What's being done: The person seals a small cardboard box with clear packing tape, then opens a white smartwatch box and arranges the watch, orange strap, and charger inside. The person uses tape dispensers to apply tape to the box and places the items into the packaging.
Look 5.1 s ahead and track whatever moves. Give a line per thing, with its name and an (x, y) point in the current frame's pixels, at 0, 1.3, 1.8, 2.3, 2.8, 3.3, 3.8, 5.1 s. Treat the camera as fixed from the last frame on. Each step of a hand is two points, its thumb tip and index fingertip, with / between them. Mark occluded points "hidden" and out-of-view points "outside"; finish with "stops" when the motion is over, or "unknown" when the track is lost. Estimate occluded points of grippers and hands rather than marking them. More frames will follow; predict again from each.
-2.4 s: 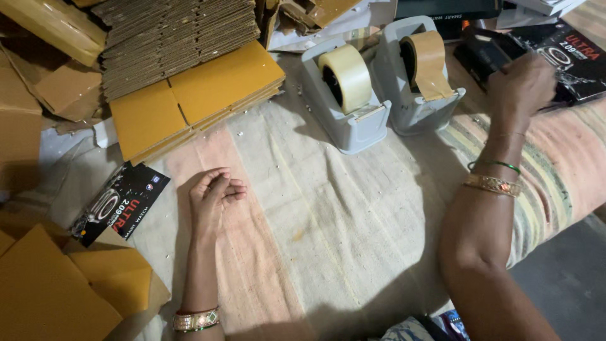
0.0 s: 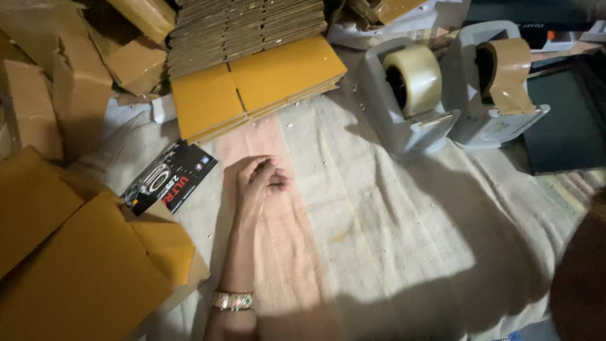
white plastic watch tray: hidden (320, 111) (332, 168) (335, 138) (392, 87) (375, 99) (338, 187) (338, 187)
silver smartwatch body: hidden (291, 146) (303, 146) (315, 145) (315, 145) (315, 145) hidden (350, 131)
orange ribbed watch strap: hidden (324, 102) (340, 201) (340, 201) (340, 201) (328, 214) (302, 210) (302, 210)
white QR code leaflet: hidden (329, 129) (346, 153) (364, 180) (364, 180) (281, 172) hidden hidden
white QR code leaflet: hidden (287, 197) (287, 197) (295, 181) (266, 195) stops
left hand: (270, 163)/(274, 160) (203, 174)/(199, 168) (206, 173)/(195, 170) (307, 194)/(282, 164) (361, 212)/(348, 169) (327, 194)/(315, 172) (305, 193)/(294, 189) (287, 163)/(283, 148)
right hand: (604, 11)/(593, 6) (379, 106)/(380, 89) (372, 203)/(354, 144) (346, 171)/(345, 108) (443, 97)/(376, 79) (401, 121)/(373, 92) (367, 151)/(355, 127) (343, 139)/(349, 123)

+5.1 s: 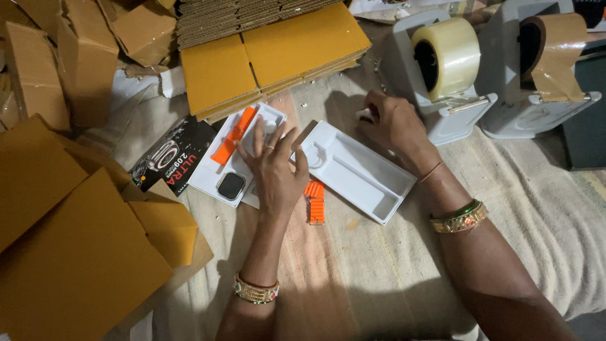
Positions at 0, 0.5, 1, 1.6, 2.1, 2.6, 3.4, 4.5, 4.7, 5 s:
silver smartwatch body: (367, 115) (319, 145) (310, 156) stops
orange ribbed watch strap: (315, 199) (315, 199) (315, 199) (315, 199) (315, 199) (315, 199) (315, 199) (296, 165) (307, 159) (317, 154)
white QR code leaflet: hidden hidden hidden (264, 152) (264, 147) (297, 149) (358, 114) stops
left hand: (299, 146)/(296, 129) (294, 145)/(293, 135) (287, 144)/(286, 136) (269, 150)/(261, 140) (264, 157)/(257, 142) (289, 144)/(284, 132) (287, 185)/(271, 184) (291, 170)/(293, 170) (298, 158)/(298, 154) (309, 158)/(297, 137)
right hand: (359, 123)/(367, 105) (326, 139)/(338, 127) (320, 151)/(329, 147) (329, 156)/(323, 145) (320, 160)/(313, 151) (319, 151)/(320, 131) (376, 104)/(378, 100) (331, 153)/(323, 151) (332, 172)/(320, 161) (333, 162)/(325, 154)

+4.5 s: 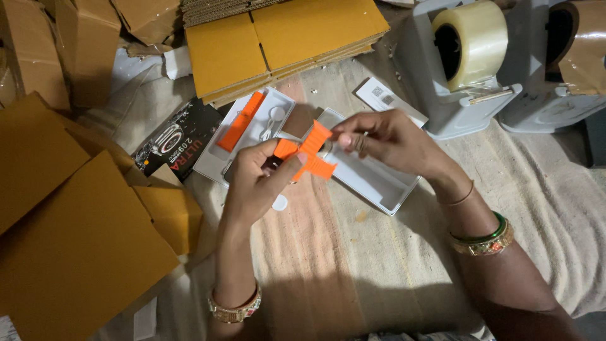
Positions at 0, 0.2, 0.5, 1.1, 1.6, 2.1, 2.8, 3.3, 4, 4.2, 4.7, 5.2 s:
orange ribbed watch strap: (307, 153) (319, 148) (329, 143) (354, 124) (363, 131) (358, 140) (365, 149) (357, 144) stops
white charger cable: (279, 201) (279, 201) (279, 201) (279, 201) (279, 201) (279, 201) (297, 171) (305, 156) (332, 156) (347, 171) (356, 176) (366, 178)
left hand: (301, 158)/(302, 159) (309, 147)/(308, 142) (319, 147)/(306, 124) (322, 146)/(318, 130) (293, 141)/(287, 135) (282, 168)/(269, 170) (280, 163)/(268, 168) (293, 143)/(299, 144) (315, 142)/(318, 143) (315, 145)/(318, 143) (327, 158)/(320, 151) (330, 148)/(327, 145)
right hand: (343, 142)/(334, 140) (343, 163)/(331, 151) (344, 152)/(336, 143) (368, 140)/(366, 126) (382, 138)/(375, 129) (370, 149)/(367, 142) (378, 149)/(379, 141) (338, 160)/(331, 153) (349, 178)/(354, 171) (369, 184)/(381, 180) (368, 175)/(373, 170) (446, 100)/(453, 95)

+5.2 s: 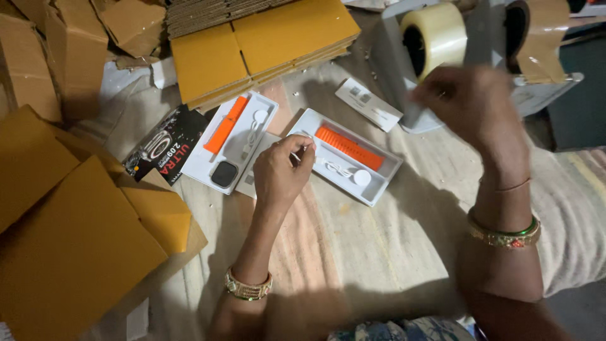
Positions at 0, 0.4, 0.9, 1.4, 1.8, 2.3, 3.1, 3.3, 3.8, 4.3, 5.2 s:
strip of clear tape: hidden hidden hidden (459, 115) (452, 122) (483, 113) (490, 110) (490, 110) (466, 119) (330, 134) (322, 123)
left hand: (313, 146)/(310, 143) (390, 98)/(404, 54) (407, 74)/(446, 17) (417, 74)/(444, 74) (400, 75)/(441, 75) (331, 125)/(333, 127) (328, 126)/(333, 131) (325, 132)/(329, 136) (320, 123)/(318, 110) (323, 150)/(317, 121) (289, 121)/(293, 115)
right hand: (418, 95)/(425, 90) (455, 64)/(469, 82) (446, 63)/(453, 69) (469, 116)/(470, 127) (456, 127)/(465, 132) (471, 116)/(489, 116) (481, 113)/(495, 116) (480, 113)/(494, 116) (456, 116)/(464, 117) (341, 139)/(343, 131) (356, 125)/(356, 117)

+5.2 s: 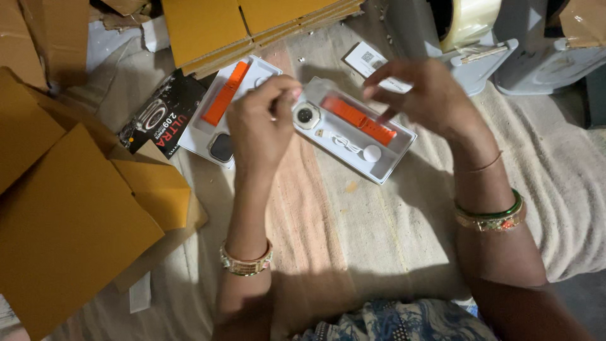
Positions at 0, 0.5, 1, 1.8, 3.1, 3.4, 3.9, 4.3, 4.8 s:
strip of clear tape: (329, 92) (335, 101) (321, 120) (310, 118) hidden hidden hidden hidden hidden
strip of clear tape: hidden hidden hidden hidden hidden hidden (488, 93) (495, 104) (515, 110)
left hand: (293, 89)/(297, 83) (311, 108)/(303, 108) (311, 107)/(303, 106) (295, 114)/(284, 69) (386, 62)/(402, 12) (428, 39)/outside (445, 48)/(469, 29) (436, 41)/(468, 38) (430, 48)/(465, 30)
right hand: (367, 95)/(367, 86) (355, 93)/(365, 88) (338, 133)/(338, 127) (330, 136)/(334, 134) (495, 25)/(507, 40) (464, 34)/(477, 41) (493, 95)/(484, 102) (479, 107)/(487, 107) (517, 116)/(512, 118)

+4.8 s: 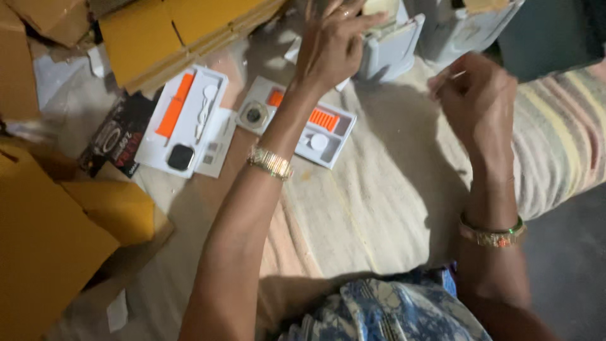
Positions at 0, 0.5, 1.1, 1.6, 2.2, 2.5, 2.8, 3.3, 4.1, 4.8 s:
strip of clear tape: (445, 78) (317, 112) (307, 114) (313, 115) (312, 127) (312, 130) (309, 133) (319, 137) (313, 138) hidden
left hand: (360, 33)/(387, 11) (308, 118)/(306, 99) (295, 113)/(290, 108) (291, 112)/(287, 113) (297, 119)/(293, 119) (294, 121)/(294, 124) (296, 129)/(289, 123) (302, 128)/(315, 130) (293, 133)/(300, 128) (274, 90)/(281, 84)
right hand: (448, 83)/(444, 86) (329, 123)/(339, 109) (323, 123)/(324, 108) (330, 121)/(334, 112) (328, 127)/(350, 97) (328, 133)/(347, 103) (324, 136)/(336, 111) (327, 139)/(338, 116) (319, 143)/(330, 137) (389, 70)/(396, 61)

